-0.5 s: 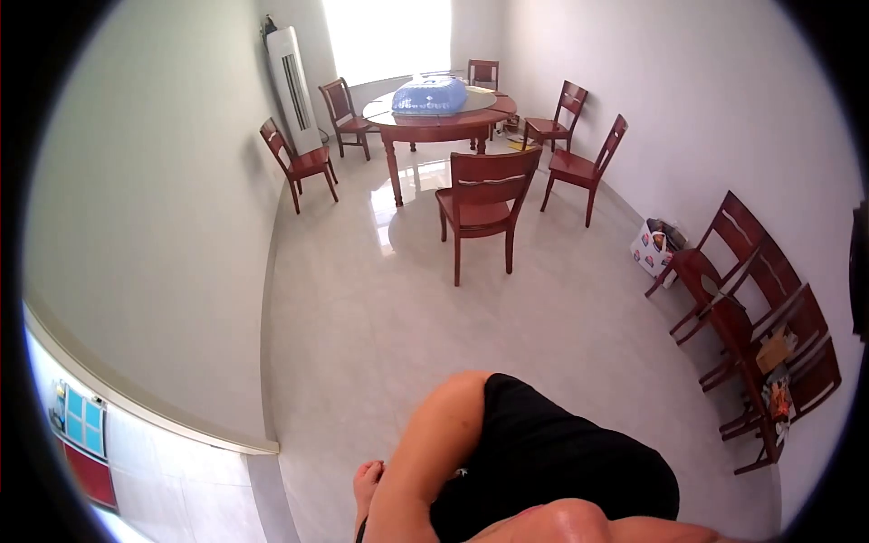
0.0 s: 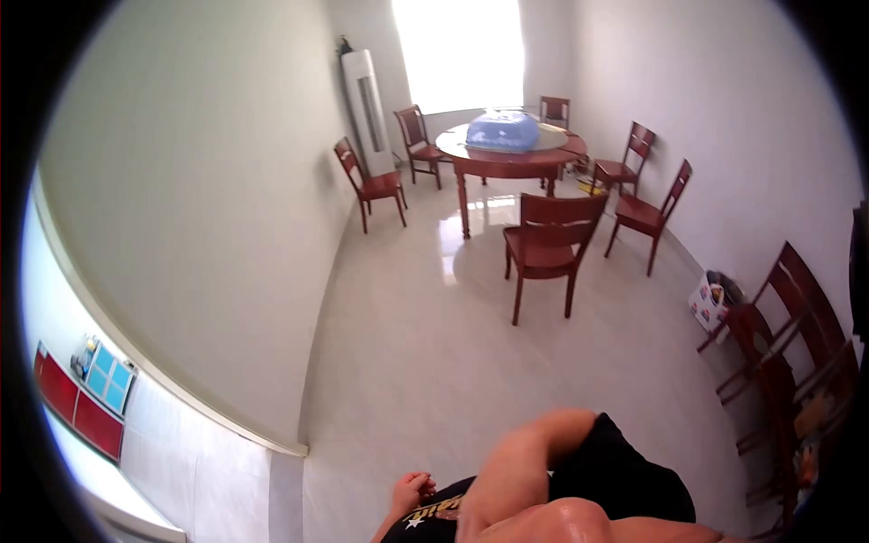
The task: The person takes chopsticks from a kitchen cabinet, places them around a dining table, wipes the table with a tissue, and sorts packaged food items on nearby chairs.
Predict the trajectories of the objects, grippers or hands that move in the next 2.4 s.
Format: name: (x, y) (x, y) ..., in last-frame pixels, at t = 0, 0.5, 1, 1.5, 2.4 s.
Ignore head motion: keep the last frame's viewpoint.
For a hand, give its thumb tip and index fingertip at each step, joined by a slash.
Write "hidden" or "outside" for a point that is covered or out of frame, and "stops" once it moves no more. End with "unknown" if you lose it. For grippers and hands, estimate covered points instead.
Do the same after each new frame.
white tissue: hidden hidden hidden (402, 361) (392, 249)
left hand: (423, 473)/(427, 475) (457, 455)/(461, 457) (469, 447)/(473, 449) (402, 382)/(410, 386) (395, 247)/(393, 250)
right hand: outside (569, 511)/(551, 521) (553, 454)/(540, 462) (408, 363)/(407, 366) (394, 248)/(391, 256)

